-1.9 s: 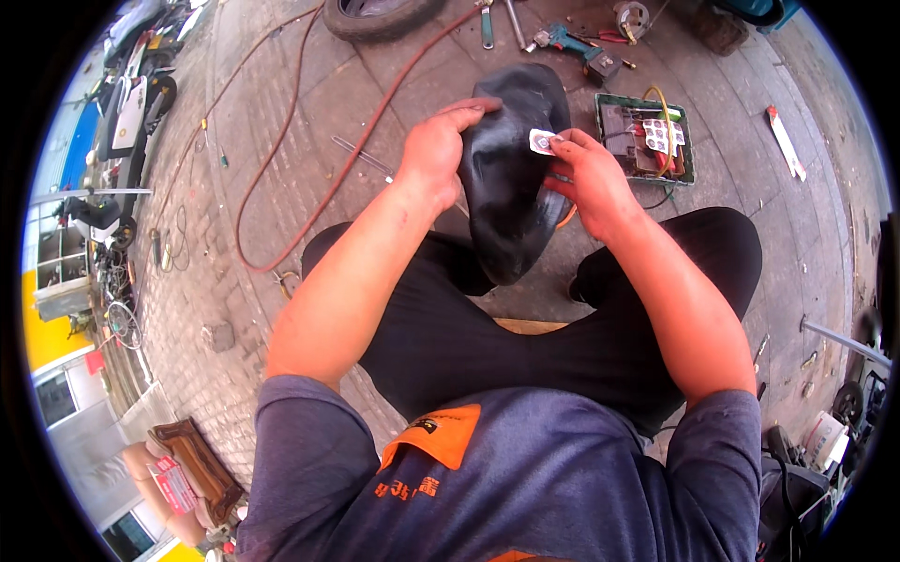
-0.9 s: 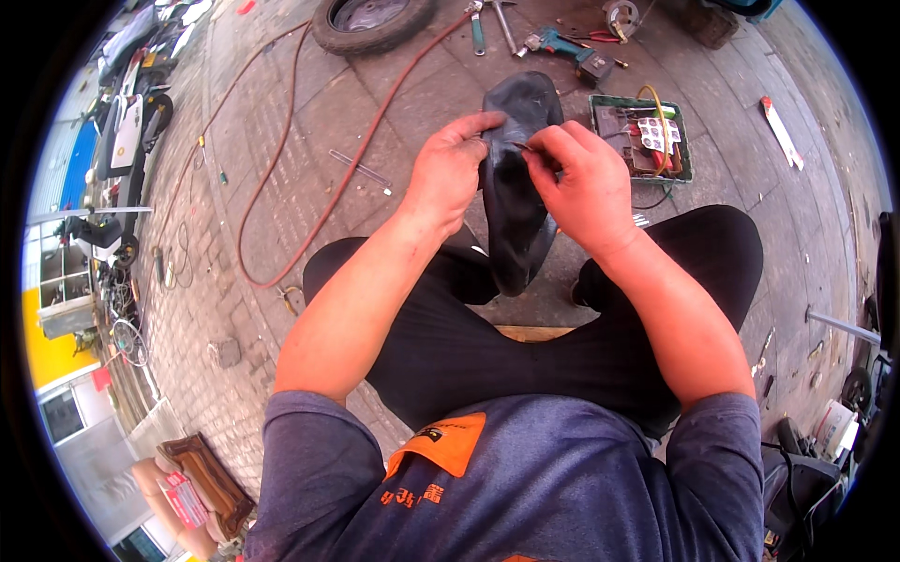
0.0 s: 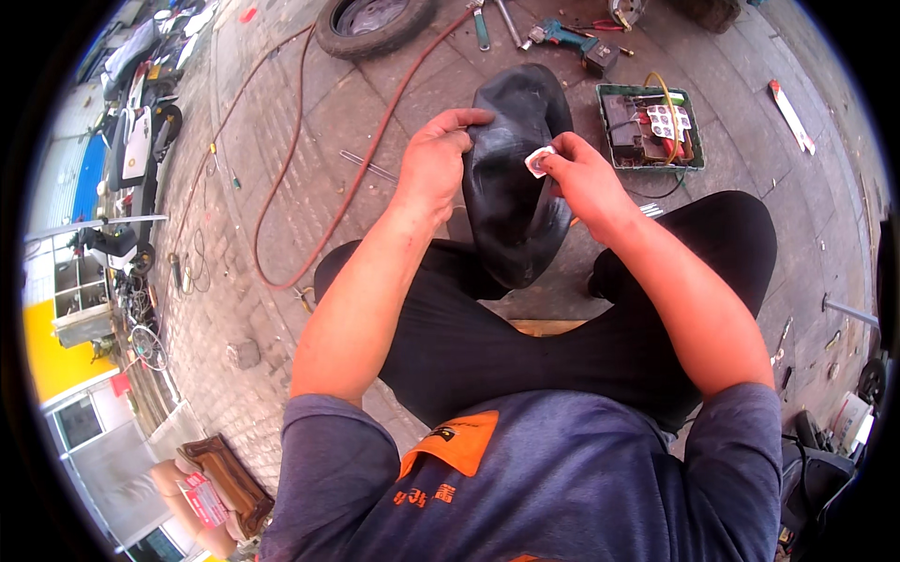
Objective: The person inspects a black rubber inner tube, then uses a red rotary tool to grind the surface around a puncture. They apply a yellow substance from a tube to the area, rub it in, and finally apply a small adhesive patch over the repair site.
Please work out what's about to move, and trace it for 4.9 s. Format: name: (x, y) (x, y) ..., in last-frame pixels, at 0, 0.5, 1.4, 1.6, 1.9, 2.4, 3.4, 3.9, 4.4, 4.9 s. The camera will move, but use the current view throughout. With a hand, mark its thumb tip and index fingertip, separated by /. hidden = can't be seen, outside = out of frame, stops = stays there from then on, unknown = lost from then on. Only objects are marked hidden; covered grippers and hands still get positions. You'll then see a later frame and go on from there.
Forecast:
black rubber inner tube: (516, 176) (509, 180) (532, 201) stops
small adhesive repair patch: (539, 162) (531, 188) (542, 146) (549, 143) (558, 146) (560, 146) (546, 149) (535, 147) (526, 144) (525, 140)
left hand: (468, 139)/(492, 117) (475, 126)/(494, 119) (525, 150)/(525, 151) (534, 151)/(535, 150) (540, 151)/(545, 146) (547, 157)/(545, 152) (535, 165)/(538, 155) (520, 162)/(526, 152) (509, 154)/(518, 145) (504, 153)/(514, 146)
right hand: (536, 158)/(545, 160) (534, 173)/(539, 169) (548, 136)/(552, 134) (556, 134)/(557, 134) (561, 134)/(559, 137) (561, 134)/(559, 135) (551, 138)/(551, 137) (541, 139)/(542, 133) stops

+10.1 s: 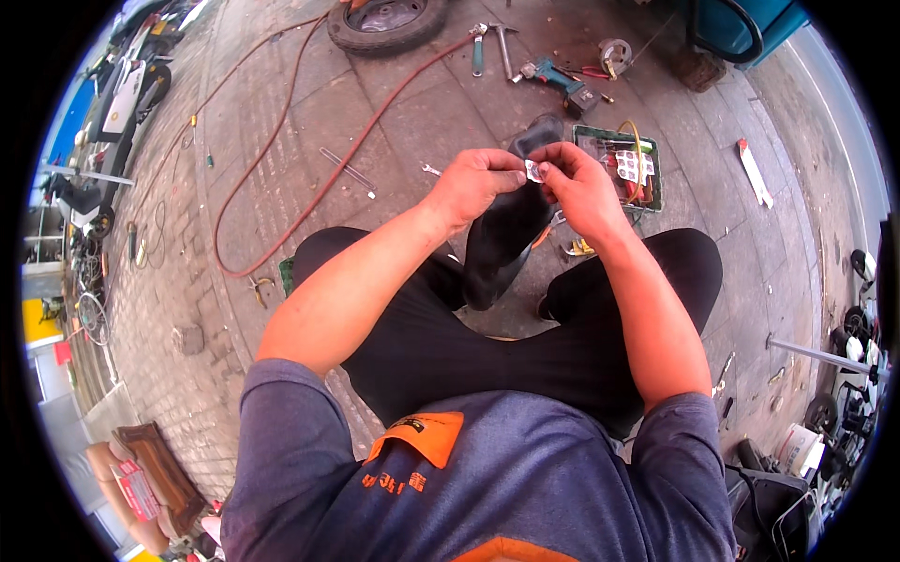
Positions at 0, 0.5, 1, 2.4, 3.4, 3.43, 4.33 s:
left hand: (523, 175)/(530, 173) (525, 176)/(532, 174) (523, 175)/(529, 175) (503, 176)/(511, 172) (523, 175)/(529, 173) stops
right hand: (540, 165)/(532, 162) (543, 166)/(534, 162) (545, 167)/(537, 160) (536, 166)/(537, 158) (543, 169)/(542, 161) (543, 170)/(542, 161) (532, 186)/(541, 175)

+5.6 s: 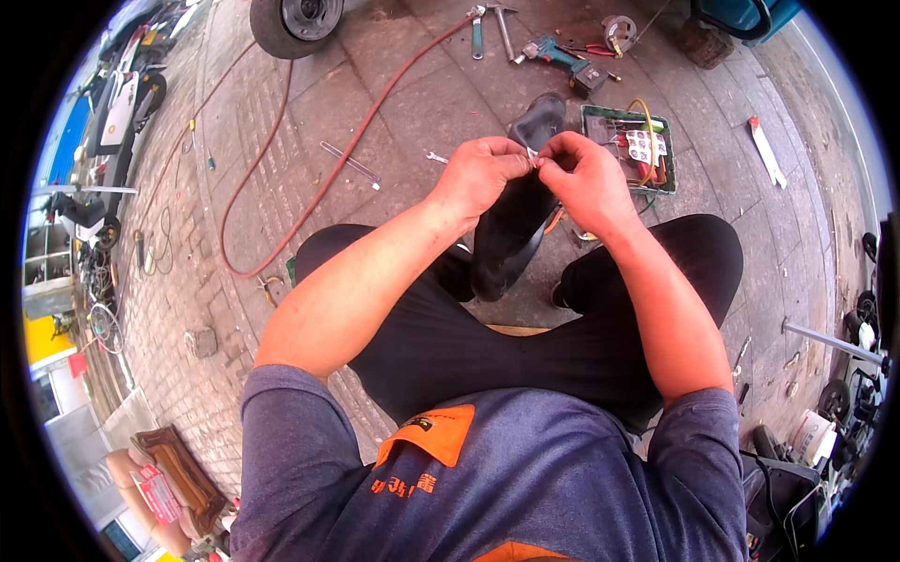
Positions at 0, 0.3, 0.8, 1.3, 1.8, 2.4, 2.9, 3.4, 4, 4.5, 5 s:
black rubber inner tube: (515, 205) (515, 205) (515, 205) (515, 205) (515, 205) (515, 205) (513, 191) stops
small adhesive repair patch: (533, 157) (533, 155) (534, 158) (539, 163) (550, 159) (563, 145) (591, 114) (550, 131) (514, 147) (503, 154) (499, 161)
white foil patch backing: hidden hidden hidden hidden (541, 162) (544, 153) (518, 140) (475, 110) hidden hidden hidden
left hand: (529, 162)/(534, 161) (529, 160)/(534, 160) (531, 166)/(534, 164) (533, 163)/(538, 165) (536, 163)/(540, 165) (533, 160)/(539, 158) (510, 145)/(523, 144) (471, 114)/(488, 120) (480, 121)/(501, 135) stops
right hand: (543, 165)/(545, 160) (541, 168)/(546, 156) (545, 168)/(550, 161) (549, 165)/(548, 161) (560, 155)/(561, 161) (578, 141)/(578, 144) (610, 116)/(603, 114) (566, 134)/(560, 129) (531, 157)/(537, 144) (522, 165)/(524, 156) (516, 173)/(518, 163)

